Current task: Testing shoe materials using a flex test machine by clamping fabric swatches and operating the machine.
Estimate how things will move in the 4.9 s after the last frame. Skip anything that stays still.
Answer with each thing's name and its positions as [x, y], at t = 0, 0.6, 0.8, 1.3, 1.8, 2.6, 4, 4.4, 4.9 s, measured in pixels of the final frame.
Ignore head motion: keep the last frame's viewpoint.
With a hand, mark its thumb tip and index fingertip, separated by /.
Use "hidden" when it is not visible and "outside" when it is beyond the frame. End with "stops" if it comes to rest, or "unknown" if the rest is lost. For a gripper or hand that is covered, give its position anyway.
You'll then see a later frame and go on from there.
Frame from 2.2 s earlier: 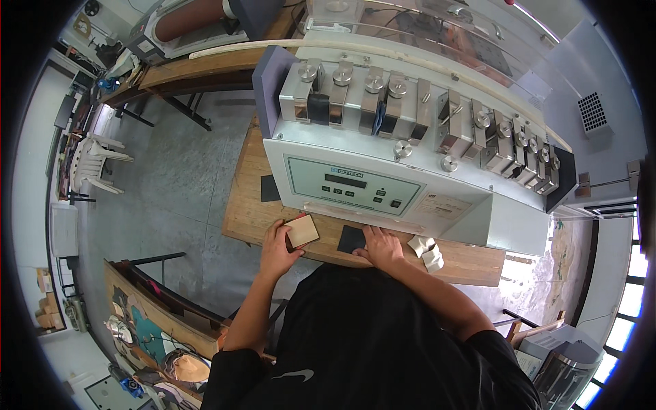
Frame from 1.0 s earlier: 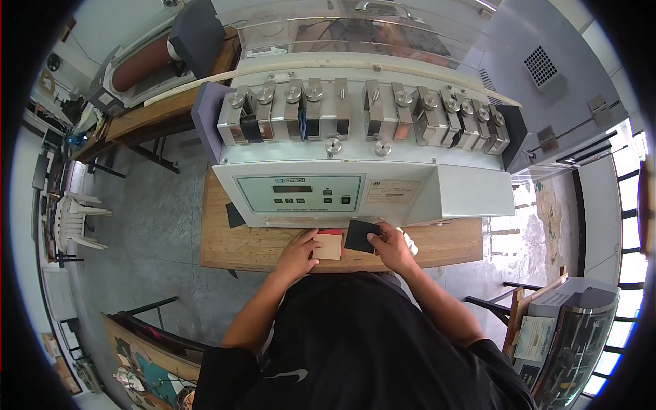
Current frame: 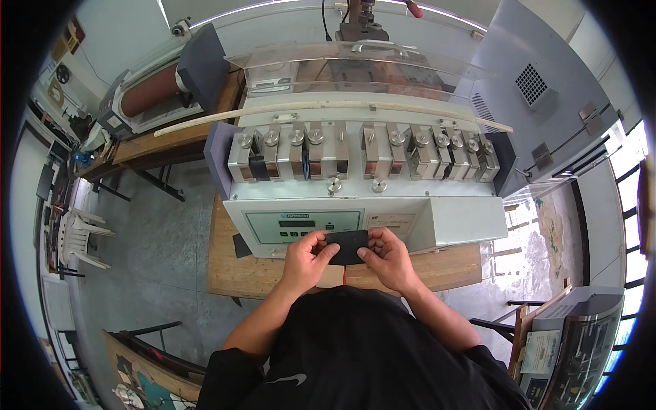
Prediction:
black fabric swatch: [347, 247] [349, 245] [348, 242] [342, 272] stops
flat steel clamp plate: [340, 147] [340, 147] [340, 147] [340, 147] [340, 147] [342, 141] [444, 227] [446, 228] [446, 222]
flat steel clamp plate: [370, 148] [370, 148] [370, 148] [370, 148] [370, 148] [371, 145] [454, 226] stops
left hand: [337, 246]/[331, 236] [336, 240]/[331, 235] [335, 239]/[328, 230] [334, 270]/[327, 266] [327, 271]/[321, 260] [340, 169]/[340, 130] [428, 237]/[442, 213] [432, 241]/[445, 215] [386, 221]/[392, 197]
right hand: [359, 250]/[363, 240] [363, 245]/[367, 237] [369, 243]/[372, 236] [355, 270]/[357, 263] [357, 274]/[358, 261] [379, 172]/[370, 131] [446, 251]/[458, 220] [447, 249]/[460, 219] [450, 232]/[462, 207]

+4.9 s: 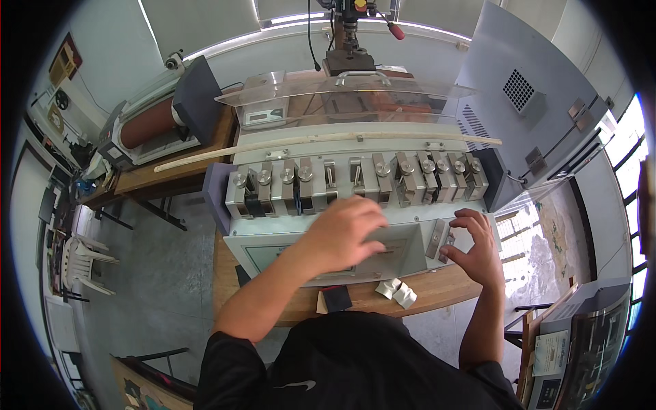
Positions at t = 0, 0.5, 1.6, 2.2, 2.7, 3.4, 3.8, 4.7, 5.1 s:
V-shaped steel clamp block: [358, 182] [358, 182] [357, 189] [405, 209] [403, 209] hidden hidden [402, 206] [402, 206]
V-shaped steel clamp block: [331, 186] [331, 186] [331, 186] [331, 186] [331, 186] [334, 185] [344, 190] [426, 207] [432, 204]
left hand: [378, 249]/[382, 226] [322, 210]/[321, 188] [337, 207]/[331, 195] [337, 202]/[332, 190] [325, 201]/[328, 184] [336, 239]/[332, 220] [343, 239]/[337, 225] [329, 250]/[327, 240] [320, 307]/[315, 301]
right hand: [443, 253]/[454, 227] [376, 206]/[377, 183] [353, 198]/[364, 188] [393, 220]/[391, 201] [404, 218]/[392, 204] [333, 209]/[346, 195] [340, 207]/[346, 189] [428, 218]/[425, 199] [394, 283]/[392, 273]

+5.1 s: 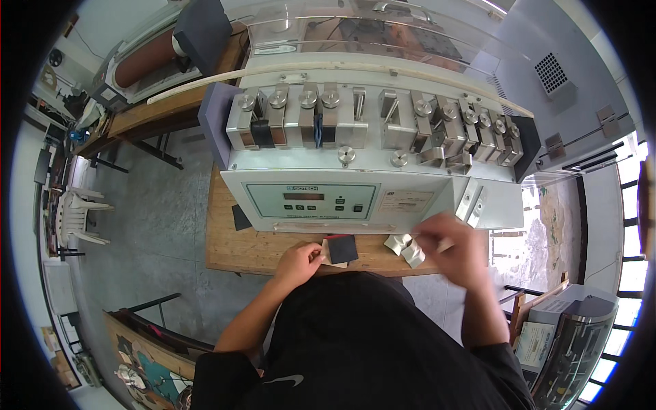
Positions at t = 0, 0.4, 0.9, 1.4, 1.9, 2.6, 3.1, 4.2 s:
black fabric swatch: [342, 249] [343, 244] [344, 253] [383, 124] [379, 123] [372, 133] [384, 131] [381, 133]
stack of tan and red swatches: [326, 253] [339, 257] [346, 255] stops
left hand: [325, 255]/[320, 249] [336, 260]/[330, 250] [337, 255]/[329, 241] [363, 141]/[370, 104] [357, 140]/[368, 112] [361, 145]/[367, 123] stops
right hand: [418, 242]/[417, 229] [350, 248]/[361, 236] [356, 262]/[360, 255] [402, 129]/[408, 107] [395, 147]/[395, 124] [389, 145]/[389, 128] [409, 138]/[410, 125] [394, 141]/[394, 119]

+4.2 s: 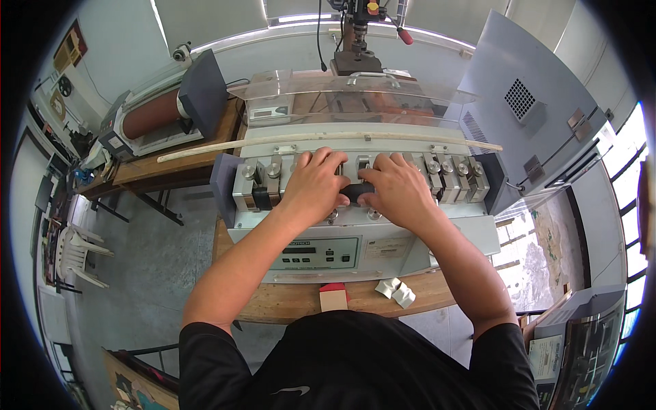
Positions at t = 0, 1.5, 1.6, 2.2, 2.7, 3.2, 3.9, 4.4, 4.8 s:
left hand: [342, 204]/[344, 186] [338, 182]/[348, 166] [337, 183]/[347, 167] [340, 204]/[343, 183] [339, 206]/[340, 186] [338, 204]/[337, 185] [339, 204]/[339, 186] [337, 200]/[333, 185] [337, 202]/[333, 185]

